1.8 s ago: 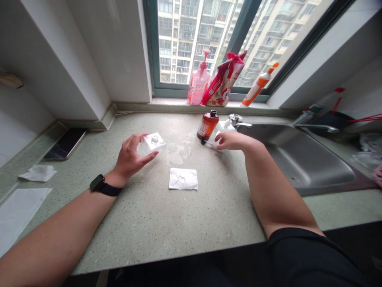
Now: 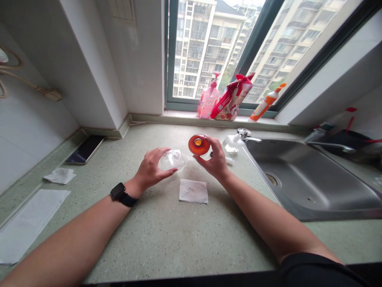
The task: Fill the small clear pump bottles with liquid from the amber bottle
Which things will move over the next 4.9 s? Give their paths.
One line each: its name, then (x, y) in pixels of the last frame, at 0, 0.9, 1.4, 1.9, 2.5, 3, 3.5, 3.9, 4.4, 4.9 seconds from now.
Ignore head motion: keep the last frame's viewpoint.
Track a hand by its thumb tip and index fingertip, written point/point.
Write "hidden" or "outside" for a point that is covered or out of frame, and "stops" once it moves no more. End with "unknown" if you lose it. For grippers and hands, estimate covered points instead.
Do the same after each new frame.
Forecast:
left hand: (177, 169)/(171, 151) (182, 177)/(174, 156) (182, 177)/(173, 156) stops
right hand: (196, 154)/(203, 136) (199, 155)/(200, 138) (201, 155)/(197, 139) (201, 155)/(196, 141) stops

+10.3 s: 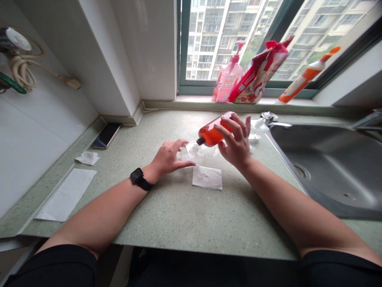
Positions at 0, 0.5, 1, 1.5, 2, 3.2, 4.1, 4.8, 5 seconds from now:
right hand: (221, 137)/(214, 125) (220, 137)/(214, 125) (221, 136)/(214, 125) (221, 138)/(212, 124) (221, 137)/(212, 125) (219, 138)/(209, 126) (219, 137)/(211, 130) stops

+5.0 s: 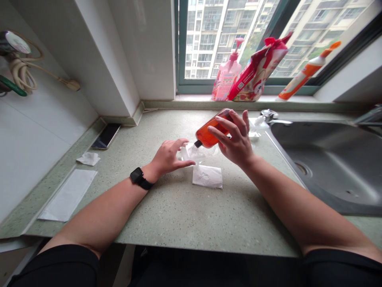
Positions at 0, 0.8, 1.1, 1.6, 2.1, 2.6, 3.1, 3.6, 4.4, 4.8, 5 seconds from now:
amber bottle: (213, 129) (213, 129) (212, 129) (213, 128) (212, 128) (211, 127) (210, 127) (210, 127) (207, 127) stops
right hand: (218, 136)/(208, 129) (218, 136)/(207, 130) (218, 136)/(205, 130) (219, 136)/(202, 133) (220, 135)/(201, 133) (219, 133)/(199, 135) (219, 134)/(199, 134) (216, 133)/(194, 134) (215, 133)/(190, 135) stops

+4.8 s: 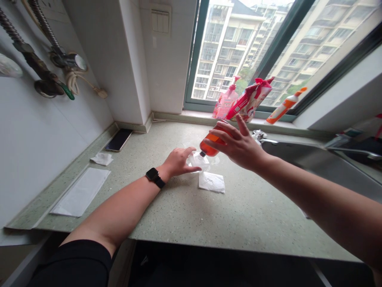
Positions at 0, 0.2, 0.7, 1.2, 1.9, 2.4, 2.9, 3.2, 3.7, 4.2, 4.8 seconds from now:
right hand: (220, 144)/(202, 143) (220, 144)/(202, 144) (219, 144)/(201, 144) (217, 144)/(199, 144) (217, 145)/(201, 145) (217, 145)/(200, 146) (215, 145)/(199, 146) (215, 145)/(199, 146) (214, 146)/(196, 145) (215, 146)/(198, 147) (225, 149)/(207, 141)

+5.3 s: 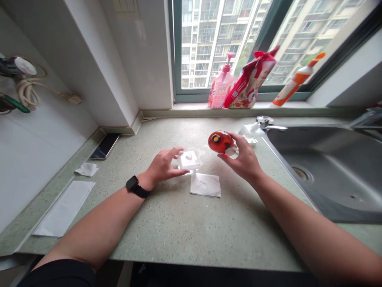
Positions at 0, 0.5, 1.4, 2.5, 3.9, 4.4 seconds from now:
white pump head with tube: (251, 140) (251, 140) (251, 140) (253, 145) (197, 147) (190, 153)
right hand: (219, 153)/(224, 134) (224, 149)/(231, 135) (221, 152)/(228, 138) (248, 149)/(252, 148) (201, 152)/(196, 149) (192, 159)/(186, 156)

